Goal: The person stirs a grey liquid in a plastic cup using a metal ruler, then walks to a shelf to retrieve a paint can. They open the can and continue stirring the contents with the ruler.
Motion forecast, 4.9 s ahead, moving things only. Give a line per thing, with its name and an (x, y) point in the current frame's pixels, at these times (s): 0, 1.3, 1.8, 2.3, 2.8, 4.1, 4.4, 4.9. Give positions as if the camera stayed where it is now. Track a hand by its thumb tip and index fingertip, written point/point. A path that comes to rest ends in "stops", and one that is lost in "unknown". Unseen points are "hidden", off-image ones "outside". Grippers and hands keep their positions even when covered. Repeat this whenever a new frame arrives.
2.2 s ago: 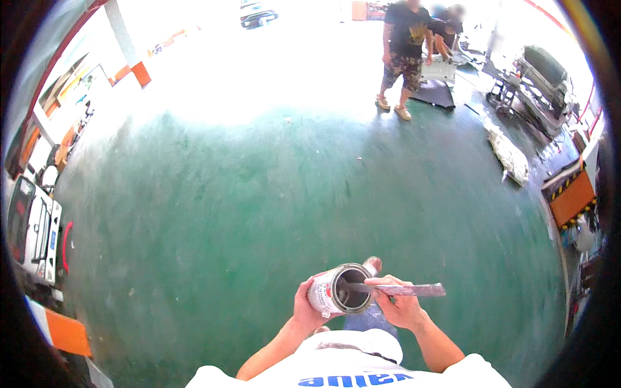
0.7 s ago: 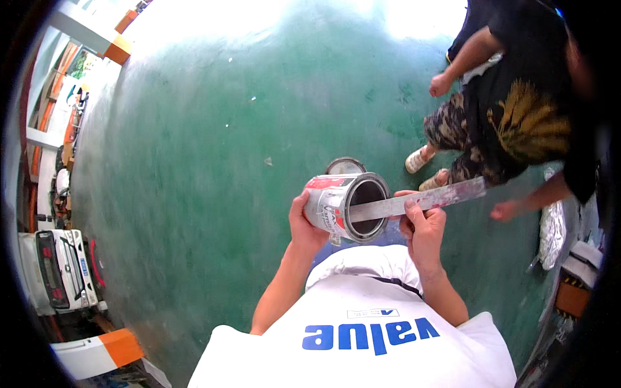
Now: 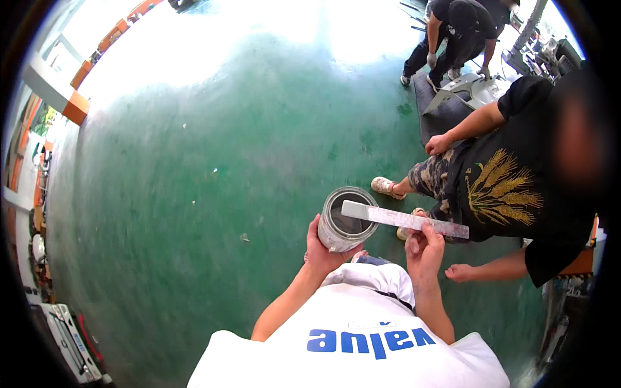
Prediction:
small metal paint can: (347, 220) (363, 272) (337, 253) (286, 256) (242, 268) (262, 257) (256, 250) (261, 244)
paint-stained metal ruler: (406, 220) (426, 266) (418, 269) (351, 282) (296, 293) (322, 279) (311, 268) (319, 276)
left hand: (321, 218)/(348, 213) (335, 280)/(366, 264) (307, 254)/(343, 246) (259, 254)/(290, 249) (223, 264)/(253, 258) (236, 251)/(267, 246) (230, 246)/(262, 242) (236, 240)/(271, 238)
right hand: (427, 223)/(418, 217) (447, 266)/(440, 256) (440, 276)/(434, 257) (374, 293)/(371, 274) (304, 297)/(300, 287) (349, 290)/(341, 273) (339, 279)/(331, 261) (343, 290)/(339, 268)

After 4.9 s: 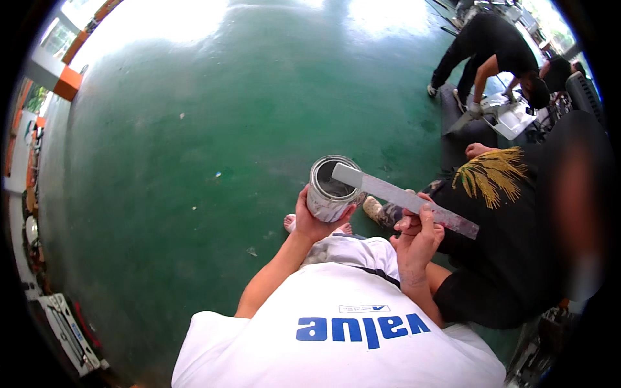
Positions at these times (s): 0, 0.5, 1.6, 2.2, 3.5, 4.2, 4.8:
small metal paint can: (333, 189) (332, 179) (249, 103) (248, 100) (239, 94) (238, 92) (234, 87)
paint-stained metal ruler: (406, 200) (395, 187) (287, 84) (221, 74) (223, 58) (232, 64) (225, 47)
round metal can lid: hidden hidden hidden hidden (273, 88) (269, 83) (265, 76)
left hand: (309, 186)/(341, 184) (308, 177)/(340, 171) (230, 102)/(255, 98) (236, 82)/(257, 84) (239, 71)/(254, 76) (234, 71)/(252, 76) (226, 69)/(245, 72)
right hand: (425, 207)/(418, 194) (411, 192)/(405, 183) (299, 83)/(300, 78) (222, 66)/(221, 57) (208, 56)/(212, 49) (215, 65)/(218, 56) (208, 55)/(211, 47)

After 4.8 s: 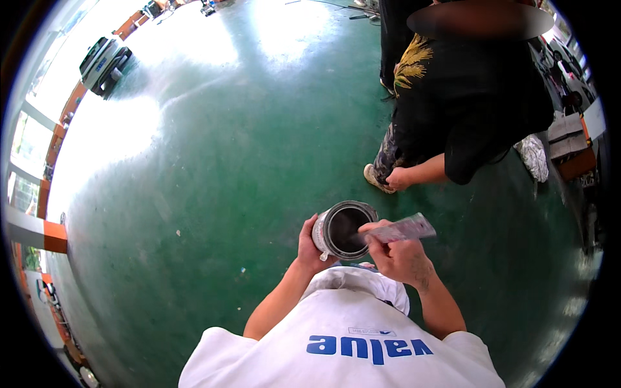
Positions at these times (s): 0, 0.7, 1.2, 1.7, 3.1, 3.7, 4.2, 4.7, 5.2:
small metal paint can: (344, 231) (335, 225) (317, 215) (304, 203) (345, 213) (423, 238) (484, 263) (523, 312) (526, 348)
paint-stained metal ruler: (392, 232) (386, 227) (374, 202) (360, 194) (397, 213) (468, 269) (508, 300) (524, 342) (529, 370)
round metal can lid: (365, 208) (351, 200) (320, 183) hidden hidden hidden hidden hidden hidden
left hand: (317, 216)/(344, 212) (308, 211)/(330, 206) (282, 198)/(306, 192) (281, 202)/(304, 195) (318, 203)/(341, 202) (408, 220)/(421, 229) (485, 246)/(488, 258) (532, 299)/(526, 310) (533, 338)/(529, 346)
right hand: (370, 242)/(365, 233) (359, 228)/(354, 217) (360, 204)/(352, 204) (387, 195)/(378, 186) (405, 211)/(404, 202) (469, 280)/(466, 272) (508, 299)/(507, 293) (524, 344)/(524, 340) (528, 370)/(530, 368)

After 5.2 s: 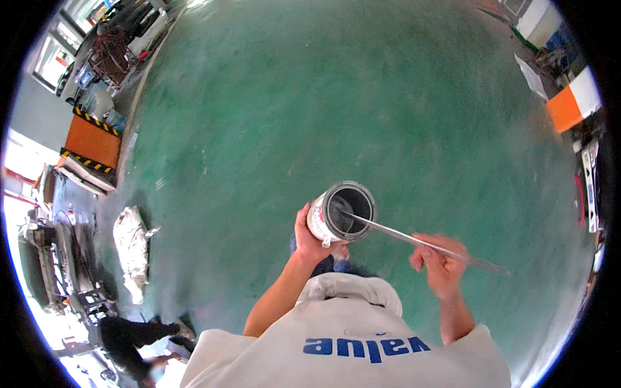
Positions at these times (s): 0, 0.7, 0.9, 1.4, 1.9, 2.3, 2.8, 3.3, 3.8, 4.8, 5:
small metal paint can: (342, 213) (392, 20) (399, 9) outside outside outside outside outside outside outside outside
paint-stained metal ruler: (425, 243) outside outside outside outside outside outside outside outside outside outside
round metal can lid: hidden hidden (407, 5) outside outside outside hidden hidden hidden hidden hidden
left hand: (307, 207)/(333, 199) (373, 20)/(389, 22) (382, 6)/(394, 8) outside outside outside outside outside outside outside outside
right hand: (424, 244)/(415, 233) (434, 22)/(429, 17) (434, 5)/outside outside outside outside outside outside outside outside outside

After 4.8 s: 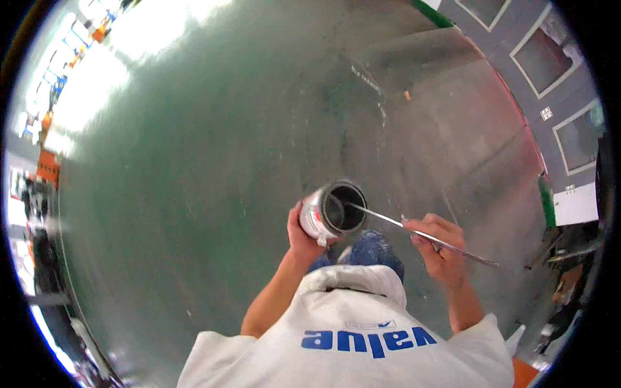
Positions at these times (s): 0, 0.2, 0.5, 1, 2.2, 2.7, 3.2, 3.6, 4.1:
small metal paint can: (333, 210) (332, 122) (323, 37) outside outside outside outside outside outside
paint-stained metal ruler: (423, 235) (402, 86) outside outside outside outside outside outside outside
left hand: (298, 205)/(325, 197) (302, 121)/(324, 116) (301, 43)/(317, 40) outside outside outside outside outside outside
right hand: (414, 237)/(408, 223) (415, 124)/(409, 114) (386, 14)/(385, 11) outside outside outside outside outside outside

